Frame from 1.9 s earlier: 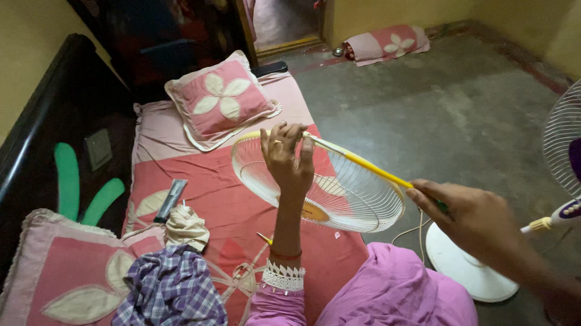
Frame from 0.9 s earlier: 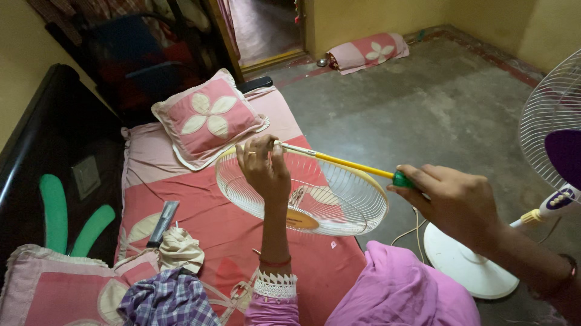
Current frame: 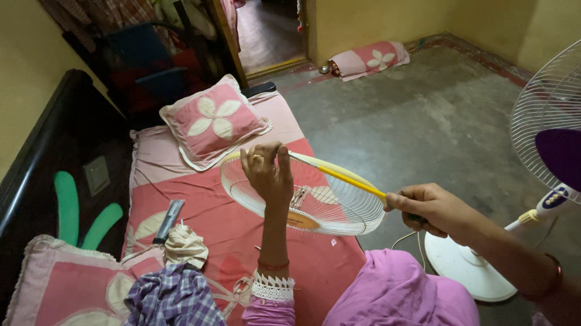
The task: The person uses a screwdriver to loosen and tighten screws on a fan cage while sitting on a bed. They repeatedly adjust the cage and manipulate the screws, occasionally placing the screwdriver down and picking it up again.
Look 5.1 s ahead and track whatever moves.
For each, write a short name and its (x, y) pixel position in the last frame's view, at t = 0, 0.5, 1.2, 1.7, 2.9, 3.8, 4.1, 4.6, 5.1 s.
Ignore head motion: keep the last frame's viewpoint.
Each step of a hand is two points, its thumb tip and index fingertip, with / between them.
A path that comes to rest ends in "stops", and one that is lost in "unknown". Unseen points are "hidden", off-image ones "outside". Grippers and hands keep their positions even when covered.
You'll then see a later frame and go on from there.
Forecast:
white wire fan cage with yellow rim: (304, 193) (297, 209) (288, 196) (287, 197) (299, 206) (305, 205) (307, 201) stops
long yellow screwdriver with green handle: (356, 183) (339, 210) (319, 224) (322, 227) (356, 181) (357, 173) (359, 161) (368, 153) (383, 156)
left hand: (283, 147)/(282, 147) (259, 175)/(262, 177) (250, 197)/(253, 198) (251, 200)/(255, 200) (268, 156)/(280, 140) (275, 146)/(278, 139) (281, 144)/(281, 138) (283, 153)/(283, 145) (292, 159)/(291, 154)
right hand: (393, 195)/(386, 214) (381, 226)/(372, 237) (350, 239)/(353, 249) (357, 245)/(356, 245) (392, 211)/(391, 185) (395, 200)/(409, 182) (400, 177)/(404, 166) (406, 165)/(415, 150) (425, 167)/(428, 151)

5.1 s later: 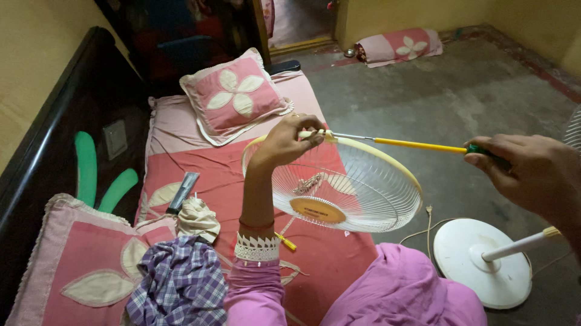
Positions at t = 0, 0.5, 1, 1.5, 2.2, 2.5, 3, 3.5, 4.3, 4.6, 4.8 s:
white wire fan cage with yellow rim: (332, 184) (331, 174) (332, 169) (331, 179) (331, 178) (329, 176) stops
long yellow screwdriver with green handle: (421, 146) (416, 138) (425, 131) (418, 152) (427, 143) (423, 149) (421, 164) (421, 163) (417, 163) (416, 150) (417, 149)
left hand: (323, 140)/(321, 134) (326, 128)/(321, 125) (326, 125)/(323, 123) (323, 137)/(318, 131) (325, 133)/(320, 130) (321, 134)/(317, 128) (329, 140)/(327, 132) stops
right hand: (469, 162)/(474, 145) (456, 151)/(470, 135) (462, 140)/(484, 124) (455, 161)/(457, 168) (456, 170)/(463, 175) (466, 171)/(475, 168) (466, 172)/(476, 179) (464, 173)/(472, 180) (458, 195)/(463, 166) (467, 168)/(466, 150) (464, 165)/(467, 150)

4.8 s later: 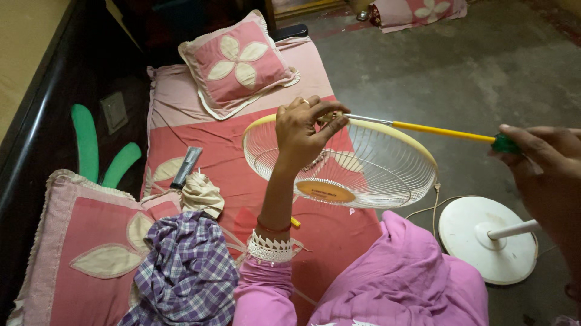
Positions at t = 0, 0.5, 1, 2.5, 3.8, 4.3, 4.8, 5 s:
white wire fan cage with yellow rim: (340, 161) (340, 161) (340, 161) (342, 162) (334, 147) (335, 140) (327, 137) (328, 138)
long yellow screwdriver with green handle: (443, 131) (446, 138) (443, 139) (449, 130) (421, 190) (331, 219) (313, 209) (316, 205)
left hand: (350, 120)/(345, 112) (347, 120)/(344, 112) (347, 118)/(344, 110) (350, 119)/(347, 114) (320, 91)/(320, 87) (312, 82)/(309, 75) (301, 86)/(299, 82) (305, 85)/(294, 93)
right hand: (496, 150)/(503, 133) (494, 160)/(508, 143) (489, 169)/(503, 149) (497, 149)/(514, 135) (437, 198)/(440, 194) (361, 219)/(363, 211) (346, 231)/(337, 220) (355, 223)/(350, 214)

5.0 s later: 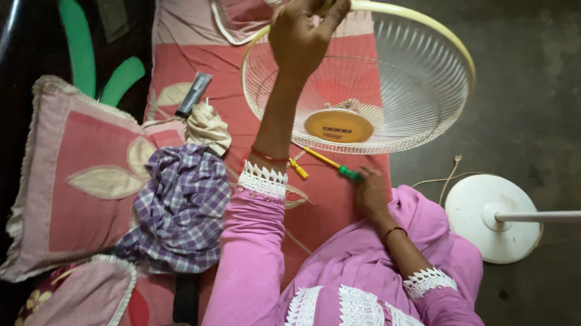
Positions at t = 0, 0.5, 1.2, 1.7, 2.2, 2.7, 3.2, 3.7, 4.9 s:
white wire fan cage with yellow rim: (358, 79) (362, 79) (363, 92) (355, 101) (362, 104) (364, 105) (366, 106) (363, 105) (362, 92)
long yellow screwdriver with green handle: (325, 159) (325, 159) (325, 159) (325, 159) (325, 159) (325, 159) (325, 159) (325, 159) (340, 164)
left hand: (345, 0)/(329, 12) (348, 2)/(333, 8) (371, 22)/(369, 14) (379, 41)/(376, 22) (387, 50)/outside (388, 53)/(366, 2) (391, 51)/(373, 9) (389, 46)/(382, 35) (370, 11)/(363, 6)
right hand: (362, 181)/(359, 170) (365, 177)/(370, 168) (370, 175)/(369, 170) (419, 55)/(418, 46) (375, 48)/(349, 37) (387, 54)/(346, 45) (385, 50)/(361, 45) (415, 41)/(389, 30) (366, 175)/(366, 176)

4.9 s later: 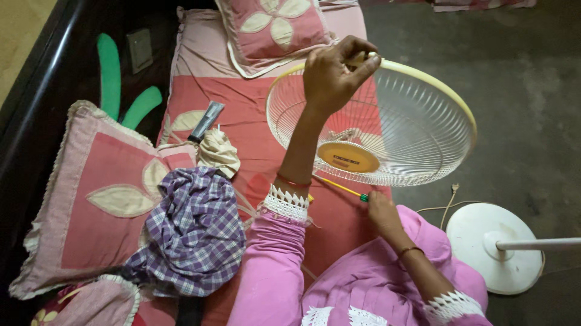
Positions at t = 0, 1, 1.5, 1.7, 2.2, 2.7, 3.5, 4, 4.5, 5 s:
white wire fan cage with yellow rim: (371, 123) (375, 140) (378, 139) (379, 140) (378, 140) (374, 137) (377, 132) stops
long yellow screwdriver with green handle: (345, 188) (471, 135) (470, 129) (479, 135) (482, 135) (476, 134) (496, 114) (479, 129) (478, 125) (494, 122)
left hand: (379, 58)/(372, 53) (365, 77)/(362, 69) (370, 82)/(365, 72) (371, 86)/(366, 74) (372, 84)/(368, 74) (376, 80)/(371, 70) (377, 74)/(375, 66) (379, 86)/(376, 77) (373, 82)/(370, 73) (374, 85)/(370, 74)
right hand: (370, 199)/(370, 200) (530, 174)/(547, 172) (539, 168)/(550, 170) (560, 176)/(557, 171) (562, 190)/(559, 172) (533, 174)/(551, 162) (568, 147)/outside (537, 171)/(556, 162) (536, 164)/(557, 150) (553, 149)/outside

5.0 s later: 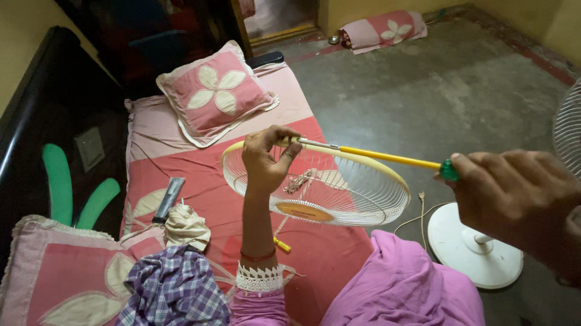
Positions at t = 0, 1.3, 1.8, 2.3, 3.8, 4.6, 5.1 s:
long yellow screwdriver with green handle: (394, 158) (388, 157) (384, 158) (385, 157) (400, 166) (402, 180) (391, 178)
left hand: (301, 144)/(295, 136) (300, 139)/(297, 134) (298, 136)/(295, 124) (295, 133)/(301, 131) (291, 133)/(295, 131) (293, 134)/(297, 131) (286, 138)/(290, 131)
right hand: (445, 169)/(460, 161) (426, 179)/(443, 160) (418, 184)/(435, 165) (419, 180)/(435, 166) (448, 193)/(485, 175) (464, 213)/(482, 205) (457, 204)/(462, 199)

